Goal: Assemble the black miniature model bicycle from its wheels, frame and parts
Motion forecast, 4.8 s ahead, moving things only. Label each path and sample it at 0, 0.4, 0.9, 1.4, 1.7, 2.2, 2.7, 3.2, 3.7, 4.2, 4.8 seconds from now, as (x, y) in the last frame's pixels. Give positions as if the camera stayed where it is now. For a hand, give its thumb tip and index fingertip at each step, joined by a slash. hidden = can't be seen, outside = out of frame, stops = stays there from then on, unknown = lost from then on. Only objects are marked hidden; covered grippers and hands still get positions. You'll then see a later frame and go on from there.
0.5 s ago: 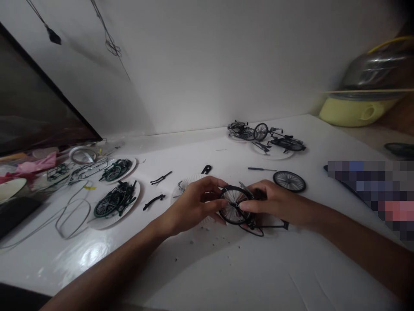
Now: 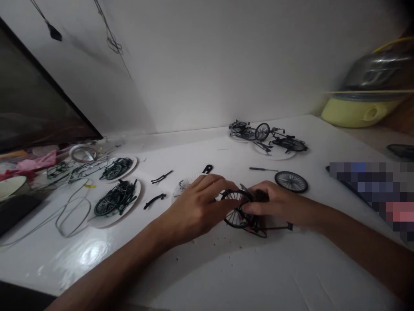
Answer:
left hand: (231, 207)/(239, 203) (229, 206)/(239, 204) (229, 206)/(239, 204) (212, 183)/(217, 181) (189, 174)/(193, 172) (197, 182)/(200, 182) (209, 194)/(209, 197) (194, 185)/(192, 192) (227, 205)/(236, 201) (241, 215)/(248, 211) (198, 181)/(200, 182)

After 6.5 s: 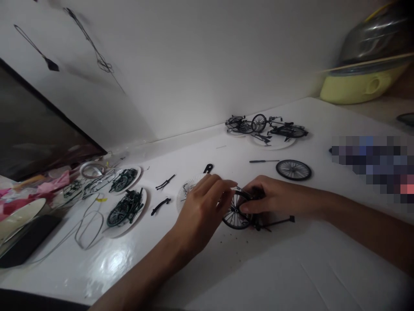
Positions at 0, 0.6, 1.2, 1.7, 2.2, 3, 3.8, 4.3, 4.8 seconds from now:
partly assembled black model bicycle: (250, 213) (251, 213) (253, 213) (258, 216) (258, 216) (254, 216) (255, 217) (255, 212) (258, 212)
thin silver wire stay: (237, 189) hidden hidden (245, 198) (243, 198) (241, 204) (242, 200) (243, 198) (246, 200)
left hand: (233, 192)/(237, 187) (235, 200)/(243, 188) (243, 206)/(252, 191) (244, 219)/(250, 207) (245, 222)/(254, 214) (228, 204)/(238, 200) (235, 211)/(247, 206) (212, 181)/(215, 176) (179, 170)/(183, 170)
right hand: (241, 213)/(244, 214) (242, 214)/(250, 217) (242, 212)/(250, 215) (245, 211)/(247, 213) (244, 209)/(246, 210) (246, 211)/(247, 213) (246, 212)/(246, 212) (244, 206)/(250, 209) (246, 206)/(250, 200)

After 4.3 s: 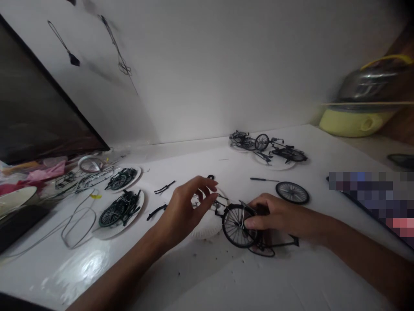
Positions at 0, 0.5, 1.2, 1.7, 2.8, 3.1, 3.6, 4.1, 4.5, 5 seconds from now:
partly assembled black model bicycle: (254, 231) (256, 231) (257, 234) (255, 236) (264, 248) (263, 245) (261, 246) (261, 245) (260, 243) (260, 239)
thin silver wire stay: (243, 215) (245, 217) (245, 221) (244, 223) (246, 228) (246, 229) (246, 230) (246, 228) (246, 227) (244, 224)
left hand: (215, 194)/(218, 189) (181, 177)/(184, 178) (192, 188)/(198, 185) (193, 191)/(198, 191) (243, 231)/(248, 232) (192, 181)/(197, 178) (195, 192)/(196, 195) (198, 189)/(205, 186) (200, 191)/(205, 189) (230, 222)/(237, 218)
right hand: (244, 224)/(249, 227) (245, 223)/(248, 217) (247, 229)/(246, 221) (244, 232)/(251, 236) (249, 244)/(259, 240) (251, 242)/(256, 243) (249, 238)/(251, 231) (250, 239)/(256, 242) (251, 238)/(256, 237) (252, 234)/(251, 230)

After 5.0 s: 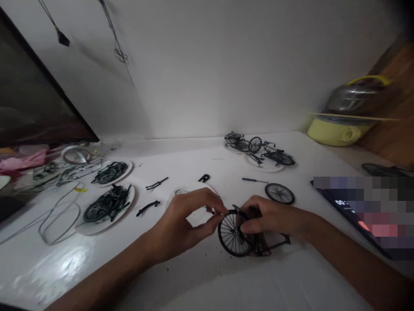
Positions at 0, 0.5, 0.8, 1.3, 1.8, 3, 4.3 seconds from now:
partly assembled black model bicycle: (250, 237) (252, 237) (252, 237) (252, 236) (252, 236) (250, 236) (244, 225)
left hand: (224, 220)/(231, 216) (233, 233)/(239, 231) (234, 233)/(240, 231) (233, 234)/(239, 235) (235, 236)/(241, 237) (235, 232)/(241, 232) (228, 216)/(232, 214)
right hand: (243, 231)/(242, 228) (242, 230)/(239, 225) (242, 231)/(240, 231) (242, 231)/(242, 231) (242, 230)/(244, 230) (239, 230)/(240, 231) (231, 215)/(236, 220)

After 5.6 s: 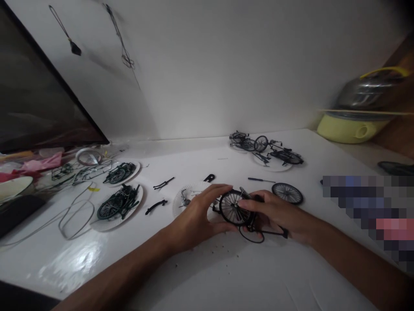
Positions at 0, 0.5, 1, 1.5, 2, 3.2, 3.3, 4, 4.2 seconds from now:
partly assembled black model bicycle: (247, 216) (247, 215) (240, 210) (234, 205) stops
left hand: (237, 230)/(235, 186) (236, 229)/(238, 191) (239, 211)/(234, 199) (236, 208)/(232, 202) (241, 225)/(242, 206) (244, 219)/(242, 200) (242, 217)/(243, 199) (241, 220)/(240, 199) (240, 219)/(241, 197)
right hand: (238, 200)/(243, 202) (238, 200)/(241, 203) (232, 200)/(241, 212) (237, 200)/(242, 182) (245, 203)/(234, 201) (244, 193)/(247, 196) stops

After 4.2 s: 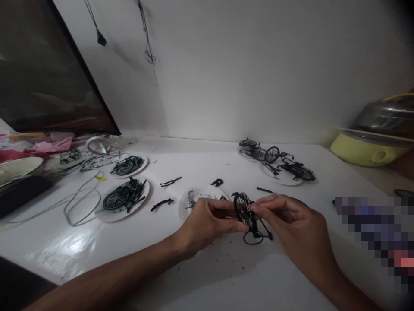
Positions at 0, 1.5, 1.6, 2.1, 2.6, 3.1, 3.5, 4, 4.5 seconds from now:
thin silver wire stay: hidden (251, 200) (251, 201) (252, 201) (256, 202) (255, 205) stops
left hand: (255, 232)/(254, 208) (240, 210)/(249, 205) (241, 212)/(247, 208) (240, 212)/(243, 206) (241, 211)/(247, 210) (243, 213)/(244, 208) (244, 216)/(244, 214) stops
right hand: (255, 205)/(263, 211) (258, 216)/(255, 222) (257, 217)/(255, 223) (255, 219)/(254, 223) (257, 219)/(254, 226) (257, 223)/(254, 228) stops

